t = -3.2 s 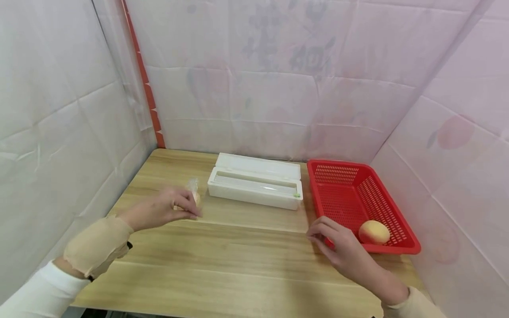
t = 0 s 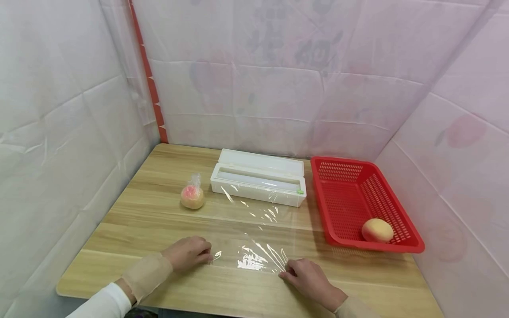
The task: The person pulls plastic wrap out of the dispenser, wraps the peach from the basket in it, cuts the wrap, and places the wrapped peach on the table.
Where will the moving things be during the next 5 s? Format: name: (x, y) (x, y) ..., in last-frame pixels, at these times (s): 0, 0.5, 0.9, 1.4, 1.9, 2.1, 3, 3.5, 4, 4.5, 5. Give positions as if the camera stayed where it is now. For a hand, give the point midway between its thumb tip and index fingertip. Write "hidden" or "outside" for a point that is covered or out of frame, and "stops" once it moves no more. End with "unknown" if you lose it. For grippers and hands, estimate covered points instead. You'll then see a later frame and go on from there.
yellow-pink peach: (377, 231) (377, 231) (375, 230) (374, 230) (372, 229) (372, 229) (356, 207) (319, 210) (295, 218) (269, 223) (252, 230)
left hand: (214, 262) (221, 251) (225, 250) (226, 256) (226, 266) (225, 269) stops
right hand: (294, 281) (310, 263) (360, 219) (389, 228) (386, 227) (384, 225) (376, 203) (331, 204) (298, 214) (269, 223) (257, 232)

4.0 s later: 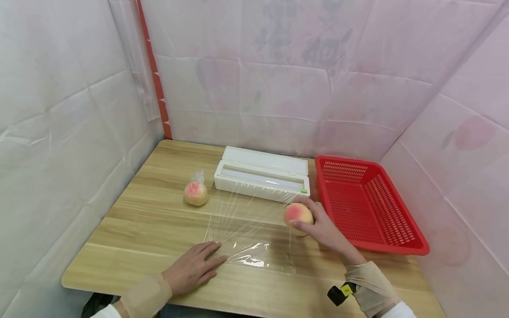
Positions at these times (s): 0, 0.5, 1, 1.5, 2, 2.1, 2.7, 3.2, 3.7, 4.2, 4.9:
yellow-pink peach: (298, 217) (272, 221) (255, 228) stops
clear plastic wrap sheet: (254, 231) (254, 231) (254, 231) (254, 231) (254, 231) (254, 231) (255, 230) (255, 230) (255, 227) (257, 222) (257, 221)
left hand: (227, 269) (228, 269) (229, 269) (229, 269) (229, 263) (229, 263) (226, 257) (226, 258) (224, 251) (225, 236) (262, 235)
right hand: (301, 213) (272, 222) (260, 231) (260, 235) (261, 232) (263, 231) (284, 271) (286, 270) (290, 263) (294, 250) (293, 246)

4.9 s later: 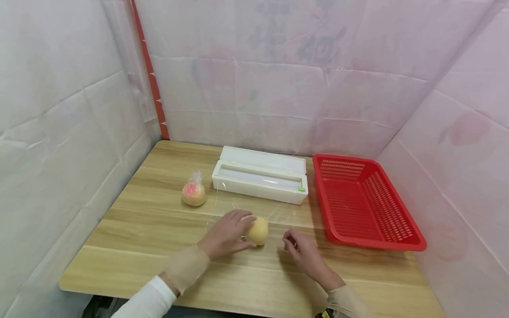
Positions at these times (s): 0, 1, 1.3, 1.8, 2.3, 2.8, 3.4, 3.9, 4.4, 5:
yellow-pink peach: (256, 231) (257, 226) (258, 223) (258, 222) (256, 219) (257, 216) (260, 208) stops
clear plastic wrap sheet: (255, 220) (259, 217) (261, 215) (260, 209) (259, 208) (259, 206) (262, 203) stops
left hand: (261, 234) (270, 222) (270, 216) (269, 214) (262, 210) (265, 220) (265, 210) (265, 205) (264, 200) (264, 201)
right hand: (292, 245) (293, 233) (279, 245) (268, 234) (268, 227) (270, 219) (271, 212) (271, 203) (270, 198) (274, 201)

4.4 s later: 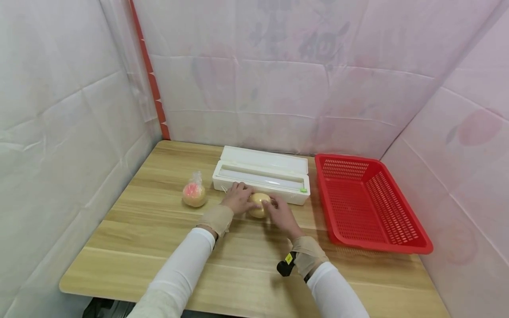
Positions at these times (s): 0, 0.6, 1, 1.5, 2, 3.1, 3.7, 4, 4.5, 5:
left hand: (265, 201) (265, 202) (264, 200) (302, 194) (313, 196) (296, 193) (276, 191) (265, 190) (244, 187) (234, 185)
right hand: (271, 199) (275, 202) (296, 202) (303, 203) (303, 205) stops

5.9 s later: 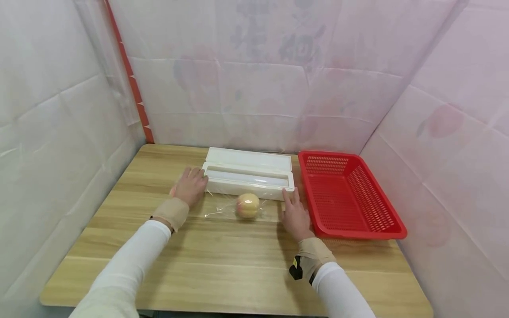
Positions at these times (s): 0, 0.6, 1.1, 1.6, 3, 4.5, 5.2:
yellow-pink peach: (248, 206) (250, 204) (248, 206) (248, 212) (247, 214) (249, 219) (251, 228)
clear plastic wrap sheet: (245, 206) (250, 206) (248, 206) (247, 212) (242, 211) (249, 220) (252, 225)
left hand: (209, 182) (257, 207) (256, 207) (255, 213) (249, 237) (259, 219) (262, 232)
right hand: (292, 201) (291, 201) (287, 197) (261, 219) (255, 218) (260, 206) (262, 204)

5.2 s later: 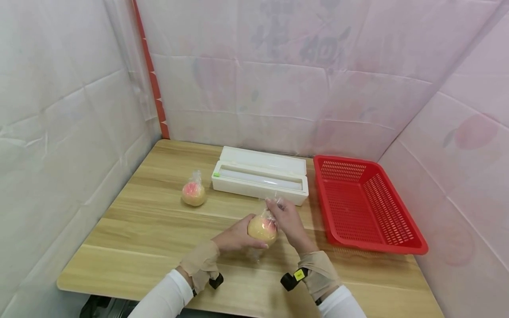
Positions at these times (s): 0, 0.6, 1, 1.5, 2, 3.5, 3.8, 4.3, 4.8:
yellow-pink peach: (262, 231) (259, 229) (260, 231) (265, 226) (263, 220) (259, 222) (258, 226) stops
left hand: (273, 235) (271, 232) (273, 234) (269, 226) (272, 223) (268, 219) stops
right hand: (274, 207) (273, 219) (270, 223) (281, 217) (282, 214) (279, 210) (283, 212) (279, 211) (269, 215)

